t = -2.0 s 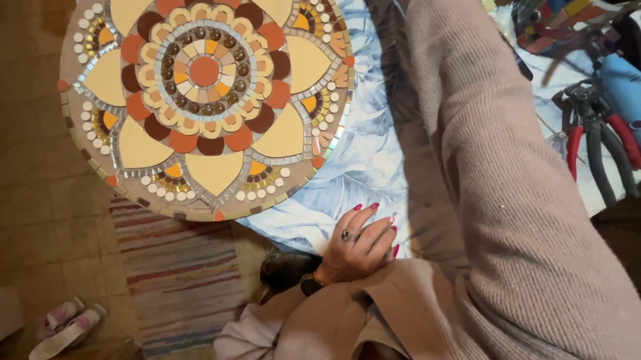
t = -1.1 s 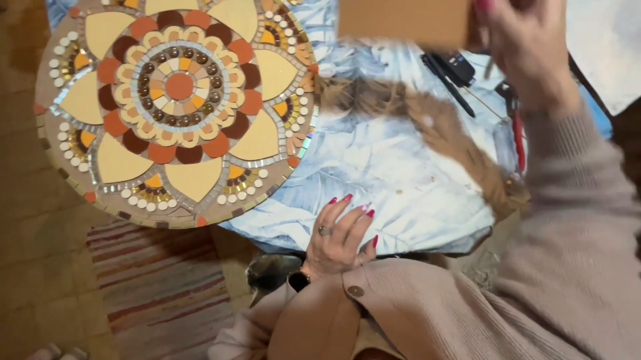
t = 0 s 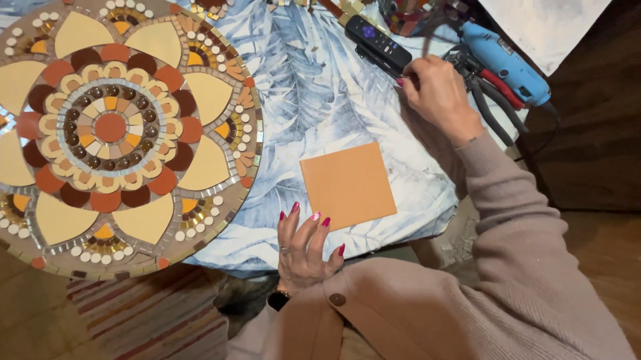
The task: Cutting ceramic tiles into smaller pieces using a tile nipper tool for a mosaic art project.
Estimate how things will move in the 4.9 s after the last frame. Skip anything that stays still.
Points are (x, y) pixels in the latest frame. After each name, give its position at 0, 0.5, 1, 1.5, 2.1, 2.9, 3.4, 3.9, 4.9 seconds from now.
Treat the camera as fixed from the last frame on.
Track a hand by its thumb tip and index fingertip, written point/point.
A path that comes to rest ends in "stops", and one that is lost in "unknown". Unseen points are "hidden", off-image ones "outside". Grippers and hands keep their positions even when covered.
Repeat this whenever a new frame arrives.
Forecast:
black marker pen: (386, 67) (401, 59) (383, 77) (286, 39) outside outside (461, 153) (430, 141) (434, 164)
black remote control: (379, 42) (379, 42) (362, 40) (337, 48) (313, 55) stops
clear plastic ruler: (396, 102) (396, 102) (396, 102) (396, 102) (396, 102) (396, 102) (396, 102) (396, 102) (390, 119)
left hand: (343, 241)/(326, 218) (341, 239)/(325, 217) (341, 238)/(326, 217) (337, 239)/(323, 218) (321, 227)/(321, 224) (324, 227)/(320, 220) (329, 233)/(327, 217) (334, 236)/(330, 221) (334, 243)/(330, 231)
right hand: (410, 81)/(411, 77) (400, 59)/(399, 46) (384, 59)/(390, 45) (277, 19)/(287, 1) outside outside (437, 144)/(453, 135) (417, 139)/(433, 127) (436, 148)/(449, 138)

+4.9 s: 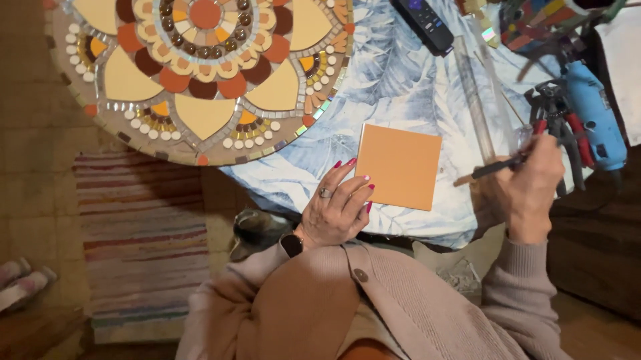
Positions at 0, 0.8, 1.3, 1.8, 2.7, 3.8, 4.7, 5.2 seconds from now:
black marker pen: (501, 165) (480, 185) (476, 182) (477, 182) (476, 186) (474, 184) (491, 177) (493, 178)
clear plastic ruler: (488, 100) (409, 180) (408, 180) (410, 170) (411, 180) (413, 175) (434, 136) (439, 133)
left hand: (365, 201)/(370, 186) (364, 198)/(362, 178) (364, 199)/(354, 174) (365, 199)/(358, 175) (365, 198)/(360, 174) (368, 199)/(361, 173) (367, 199)/(366, 172) (365, 204)/(367, 175)
right hand: (498, 155)/(518, 150) (457, 163)/(474, 180) (459, 159)/(471, 176) (456, 160)/(472, 176) (460, 164)/(469, 178) (454, 162)/(465, 176) (449, 162)/(487, 161) (456, 162)/(492, 159)

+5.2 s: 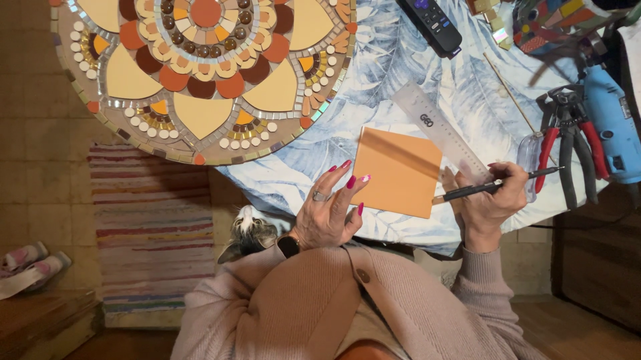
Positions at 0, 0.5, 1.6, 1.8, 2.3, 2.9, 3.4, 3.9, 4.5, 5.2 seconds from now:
black marker pen: (495, 185) (501, 175) (548, 103) stops
clear plastic ruler: (442, 134) (460, 121) (507, 160) stops
narrow brown tile strip: hidden hidden outside outside outside (438, 74) (423, 67) (408, 70) stops
left hand: (357, 205)/(358, 177) (355, 202)/(357, 190) (344, 206)/(352, 195) (345, 215)/(359, 204) (407, 266)/(440, 255) (425, 93)/(425, 87) (396, 57)/(409, 57) (404, 71)/(401, 70) stops
right hand: (456, 166)/(494, 166) (475, 164)/(496, 158) outside outside outside (453, 70)/(466, 50) (460, 65)/(452, 64) (438, 72)/(436, 69) stops

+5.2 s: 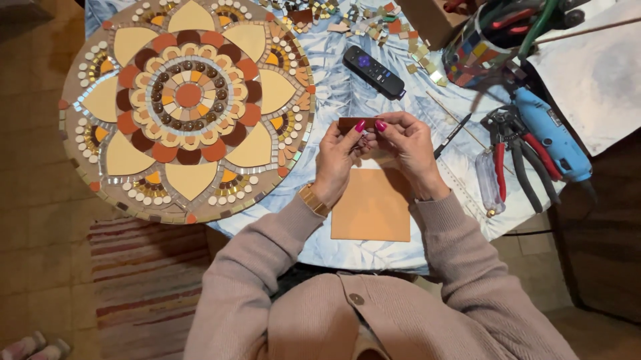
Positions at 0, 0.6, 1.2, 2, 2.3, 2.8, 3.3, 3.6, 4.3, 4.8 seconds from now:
narrow brown tile strip: (360, 124) (360, 118) (357, 113) (359, 116) (360, 112) (356, 107) (351, 108) (346, 113) (347, 124) (344, 122)
wide brown tile fragment: (301, 16) (301, 16) (301, 16) (301, 16) (301, 16) (301, 16) (301, 16) (302, 3) (373, 40) (381, 102)
left hand: (359, 123)/(356, 126) (335, 113)/(352, 122) (333, 107)/(349, 118) (352, 110)/(354, 119) (348, 113)/(353, 114) (344, 108)/(349, 112) (343, 107)/(347, 110) (342, 108)/(339, 115) (354, 126)/(339, 113) (354, 125)/(351, 111)
right hand: (384, 121)/(382, 118) (387, 117)/(384, 114) (380, 117)/(383, 108) (394, 85)/(390, 86) (380, 2)/(375, 2) (343, 5)/(341, 0) outside (298, 3)/outside (356, 27)/(364, 23) (382, 96)/(380, 72)

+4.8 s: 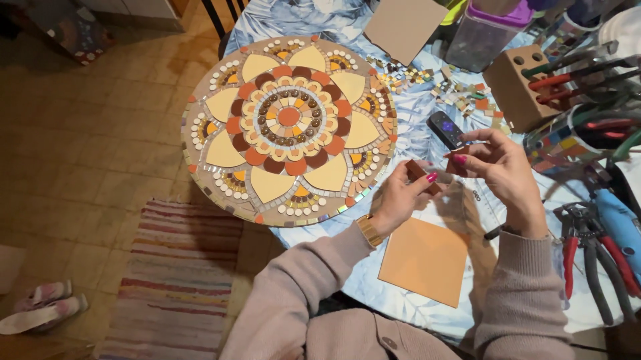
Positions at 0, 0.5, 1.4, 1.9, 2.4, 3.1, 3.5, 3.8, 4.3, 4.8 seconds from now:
narrow brown tile strip: (422, 173) (428, 166) (432, 167) (424, 176) (422, 178) (412, 177) (421, 170) (381, 174) (377, 177) (459, 175)
wide brown tile fragment: (456, 165) (453, 169) (440, 174) (434, 187) (432, 191) (427, 158) (412, 139) stops
left hand: (430, 177)/(430, 165) (428, 177)/(431, 163) (423, 187)/(429, 162) (425, 191)/(431, 172) (422, 196)/(427, 177) (417, 190)/(417, 177) (419, 197)/(425, 185) (449, 242)/(457, 251) (450, 247)/(459, 258) (446, 190)/(449, 187)
right hand: (464, 159)/(467, 139) (464, 155)/(462, 146) (458, 154)/(456, 150) (444, 165)/(443, 164) (447, 164)/(443, 168) (446, 155)/(443, 144) (422, 159)/(422, 152) (400, 163)/(400, 161) (394, 165)/(394, 164) (473, 165)/(469, 162)

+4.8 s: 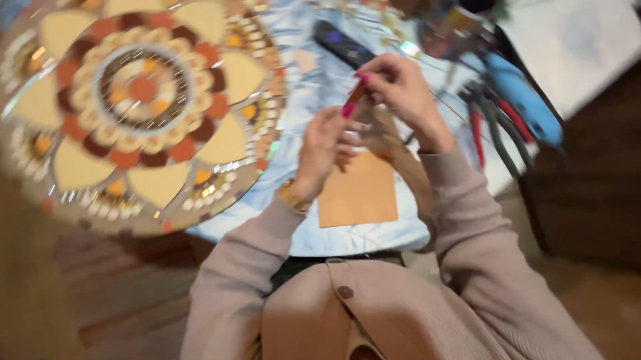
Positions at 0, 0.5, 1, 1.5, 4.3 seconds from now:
black marker pen: (430, 105) (430, 105) (430, 105) (406, 76) (419, 64)
narrow brown tile strip: (356, 97) (375, 115) (367, 114) (354, 107) (356, 114)
left hand: (346, 121)/(350, 114) (372, 122)/(376, 128) (364, 121)/(367, 126) (354, 122)/(359, 122) (354, 121)/(358, 124)
right hand: (365, 80)/(361, 77) (469, 149)/(480, 139) (436, 143)/(437, 133) (410, 96)/(413, 87) unknown

